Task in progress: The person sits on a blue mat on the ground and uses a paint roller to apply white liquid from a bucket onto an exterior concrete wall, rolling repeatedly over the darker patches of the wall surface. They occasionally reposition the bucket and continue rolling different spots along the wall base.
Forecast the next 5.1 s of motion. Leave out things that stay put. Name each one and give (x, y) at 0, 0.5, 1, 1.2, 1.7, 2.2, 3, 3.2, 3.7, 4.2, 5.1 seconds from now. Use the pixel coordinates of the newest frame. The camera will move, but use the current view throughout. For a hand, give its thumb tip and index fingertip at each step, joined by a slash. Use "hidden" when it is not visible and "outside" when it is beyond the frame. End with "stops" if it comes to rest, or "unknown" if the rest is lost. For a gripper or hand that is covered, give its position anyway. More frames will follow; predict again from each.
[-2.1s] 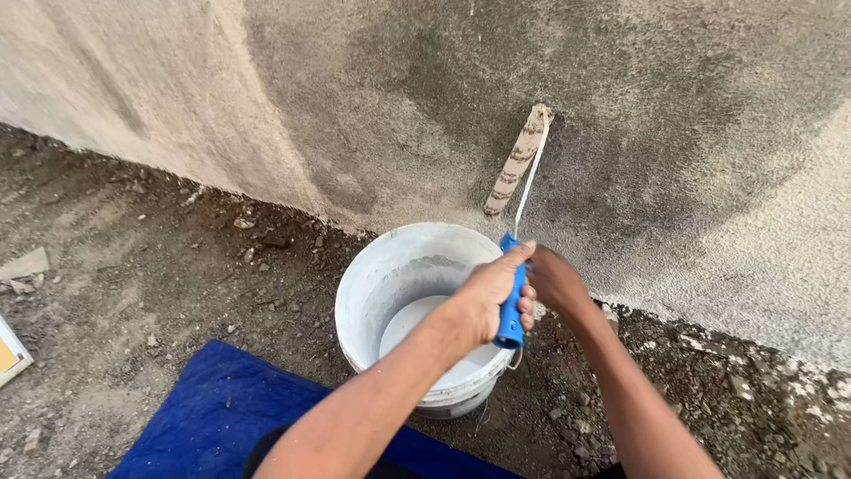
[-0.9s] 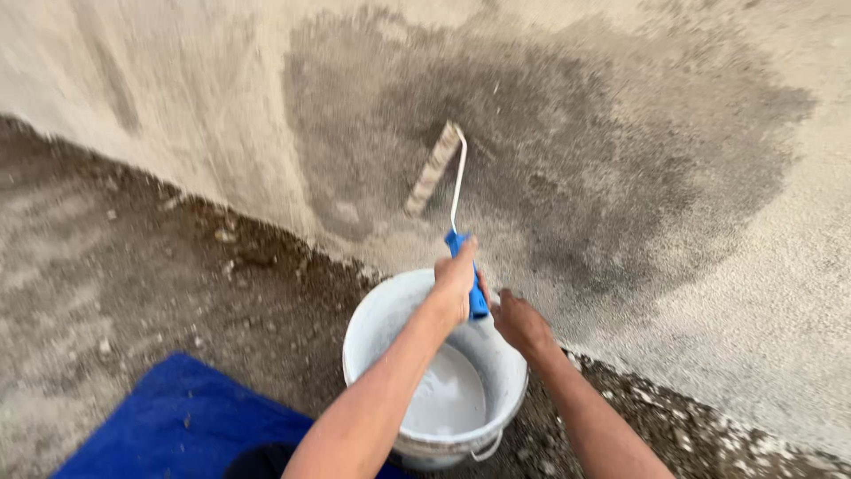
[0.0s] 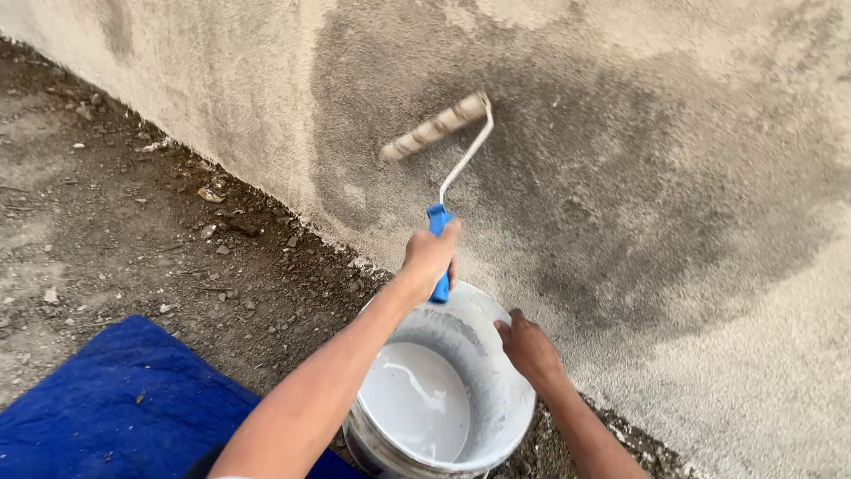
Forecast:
paint roller with blue handle: (459, 166) (453, 203) (449, 238) (474, 188) (438, 222) (597, 83) (474, 201) (549, 143) (589, 146) (609, 200) (555, 251)
white plastic paint bucket: (439, 382) (426, 371) (418, 366) (418, 364) (422, 353) (429, 345) (435, 347) (437, 346) (441, 343) (445, 347) (451, 347)
left hand: (459, 222)/(455, 250) (426, 255)/(417, 280) (409, 280)/(392, 282) (430, 228)/(414, 235) (388, 253)/(370, 249) (530, 126)/(497, 128) (418, 230)/(397, 239) (483, 178)/(456, 178) (518, 177)/(490, 177) (542, 219)/(523, 214) (497, 259)/(482, 238)
right hand: (500, 323)/(513, 319) (482, 318)/(497, 311) (473, 315)/(488, 311) (473, 314)/(489, 310) (481, 311)/(496, 305) (488, 313)/(502, 314) (498, 317)/(510, 315) (501, 315)/(512, 310) (504, 314)/(513, 315) (508, 315)/(517, 317) (515, 314)/(522, 318)

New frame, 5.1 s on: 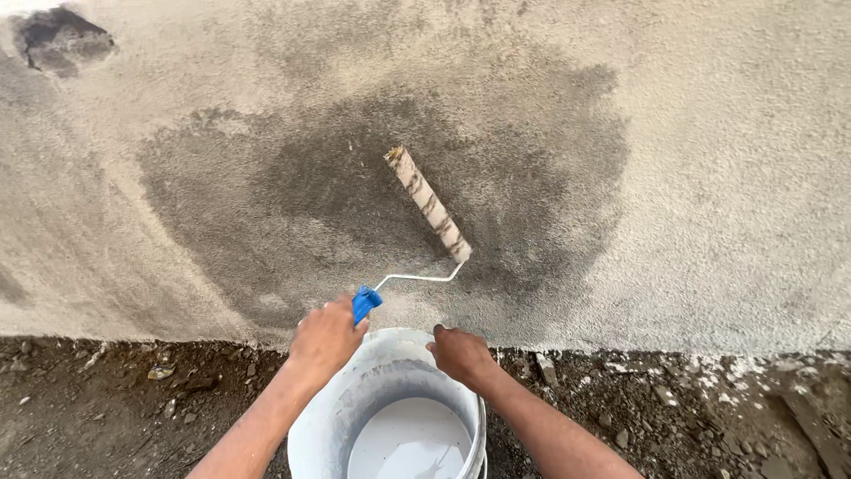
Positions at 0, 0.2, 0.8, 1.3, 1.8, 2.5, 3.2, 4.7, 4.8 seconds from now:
paint roller with blue handle: (415, 278) (461, 258) (455, 256) (473, 262) (510, 253) (397, 299) (461, 293) (268, 266) (256, 227)
white plastic paint bucket: (388, 412) (391, 420) (401, 397) (407, 409) (400, 401) (396, 413) (395, 412) (399, 403) (397, 400)
left hand: (365, 320)/(344, 309) (411, 301)/(392, 292) (402, 295)/(385, 282) (421, 305)/(399, 297) (457, 291)/(437, 279) (354, 342)/(334, 329) (398, 299)/(399, 293) (263, 315)/(263, 337) (253, 282)/(255, 308)

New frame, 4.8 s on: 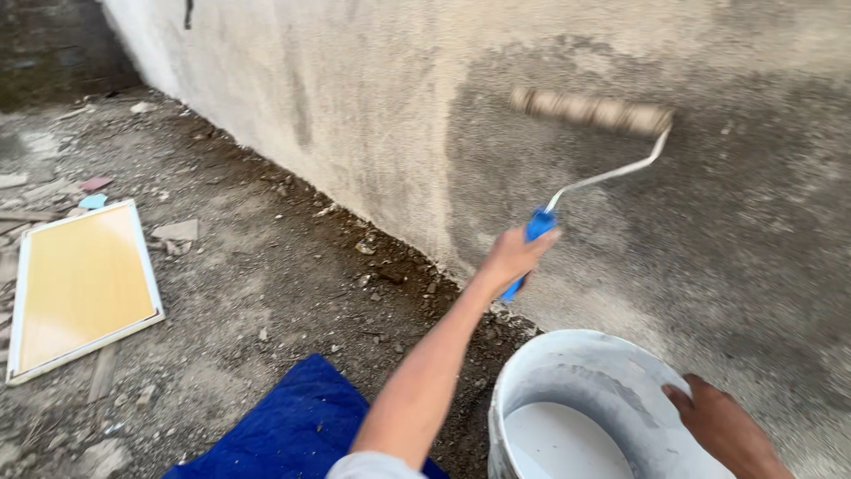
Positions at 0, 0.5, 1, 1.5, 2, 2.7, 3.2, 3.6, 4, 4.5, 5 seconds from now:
paint roller with blue handle: (592, 181) (546, 277) (537, 276) (530, 285) (519, 282) (479, 280) (459, 266) (485, 282) (462, 258) (481, 316) (527, 268)
white plastic paint bucket: (601, 419) (597, 416) (601, 424) (599, 429) stops
left hand: (557, 233)/(541, 256) (520, 308)/(506, 324) (517, 310)/(502, 328) (515, 316)/(499, 338) (509, 311)/(502, 337) (486, 299)/(488, 326) (471, 278)/(474, 305) (491, 312)/(487, 337) (466, 291)/(465, 311) (460, 347)/(444, 356) (493, 303)/(479, 315)
right hand: (662, 387)/(685, 378) (663, 386)/(688, 378) (658, 383)/(682, 398) (658, 388)/(683, 398) (651, 382)/(675, 391) (655, 385)/(685, 391) (654, 386)/(682, 393) (657, 386)/(688, 388) stops

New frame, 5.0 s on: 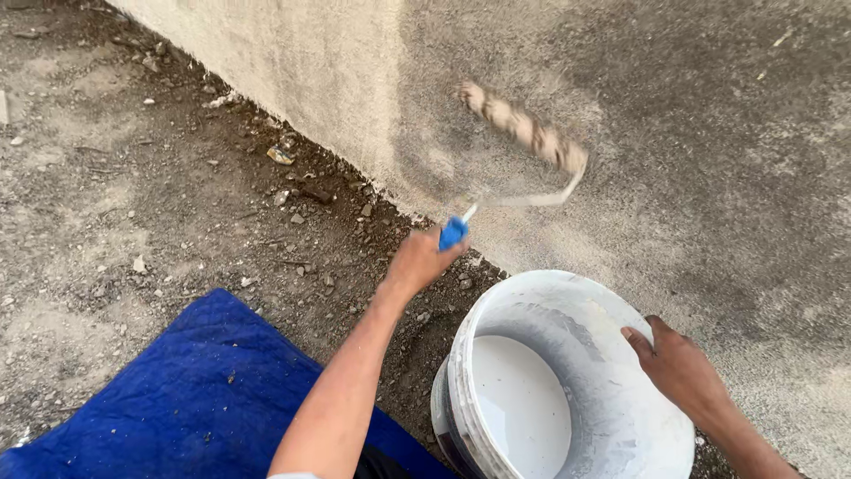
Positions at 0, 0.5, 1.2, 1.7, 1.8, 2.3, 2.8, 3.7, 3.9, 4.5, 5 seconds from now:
paint roller with blue handle: (512, 201) (475, 248) (503, 237) (541, 195) (542, 191) (542, 201) (675, 96) (657, 120) (652, 128) (621, 162) (602, 176)
left hand: (466, 242)/(446, 254) (445, 276)/(421, 287) (472, 268)/(447, 290) (504, 238)/(477, 262) (505, 236)/(480, 258) (498, 235)/(469, 250) (605, 146)/(555, 169) (593, 172)/(554, 196) (590, 178)/(552, 196) (563, 211)/(527, 233) (548, 220)/(517, 238)
right hand: (626, 332)/(649, 330) (632, 335)/(648, 333) (632, 333)/(649, 340) (634, 334)/(650, 330) (634, 335)/(650, 332) (635, 333)/(649, 329) (643, 331)/(654, 327) stops

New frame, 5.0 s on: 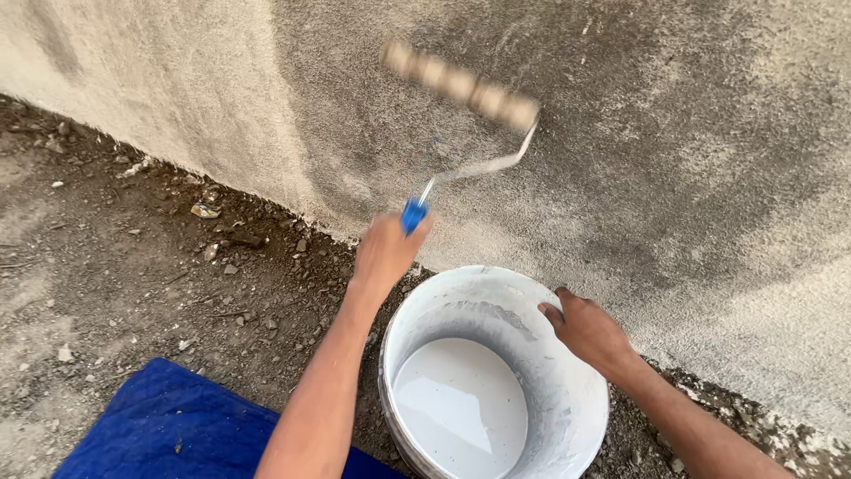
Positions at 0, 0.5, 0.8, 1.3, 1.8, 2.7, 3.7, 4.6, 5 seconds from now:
paint roller with blue handle: (468, 170) (449, 192) (466, 116) (421, 248) (405, 206) (411, 213) (408, 226) (414, 242) (442, 193)
left hand: (429, 221)/(410, 243) (414, 237)/(396, 263) (425, 173)/(401, 201) (394, 281)/(373, 299) (398, 248)/(395, 276) (406, 258)/(400, 288) (407, 265)/(394, 298) (411, 279)/(395, 302) (424, 248)/(400, 259)

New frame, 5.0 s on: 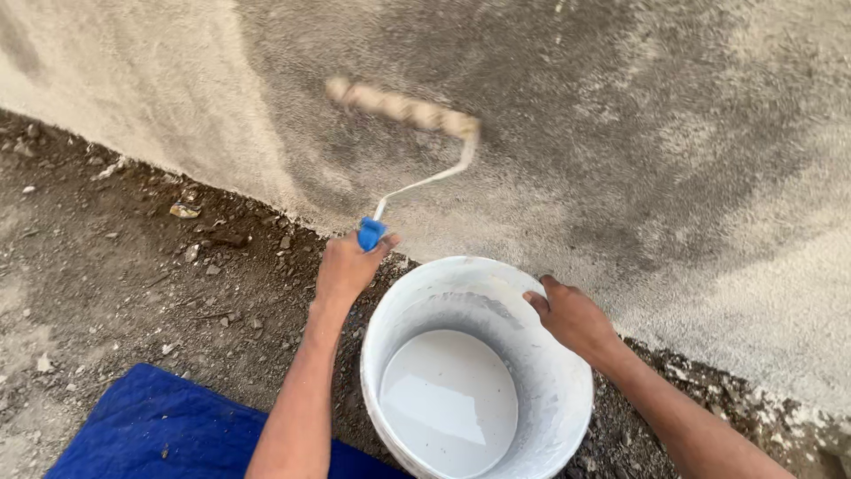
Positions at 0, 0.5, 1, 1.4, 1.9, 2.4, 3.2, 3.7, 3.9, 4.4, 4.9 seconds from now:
paint roller with blue handle: (415, 184) (437, 223) (542, 105) (423, 230) (488, 187) (699, 120) (643, 197) (690, 217) (531, 211) (534, 225) (641, 246)
white plastic paint bucket: (476, 370) (477, 371) (477, 376) (488, 347) (492, 344) (491, 376) (478, 382) (494, 387) (488, 382) (483, 389) (478, 388)
left hand: (398, 241)/(375, 253) (408, 262)/(382, 273) (492, 164)/(445, 184) (397, 263)/(364, 265) (458, 231)/(406, 240) (631, 170)/(568, 147) (596, 234)/(536, 212) (633, 238)/(581, 216) (493, 232)/(444, 214) (498, 255)/(452, 234) (594, 270)/(548, 242)
right hand: (527, 292)/(544, 281) (537, 294)/(550, 291) (541, 302)/(551, 292) (535, 301)/(549, 287) (540, 295)/(554, 292) (540, 298)/(548, 282) (550, 303)/(557, 302) (555, 304)/(562, 301) (557, 305)/(564, 303) (551, 308)/(559, 306) (545, 306)/(556, 303)

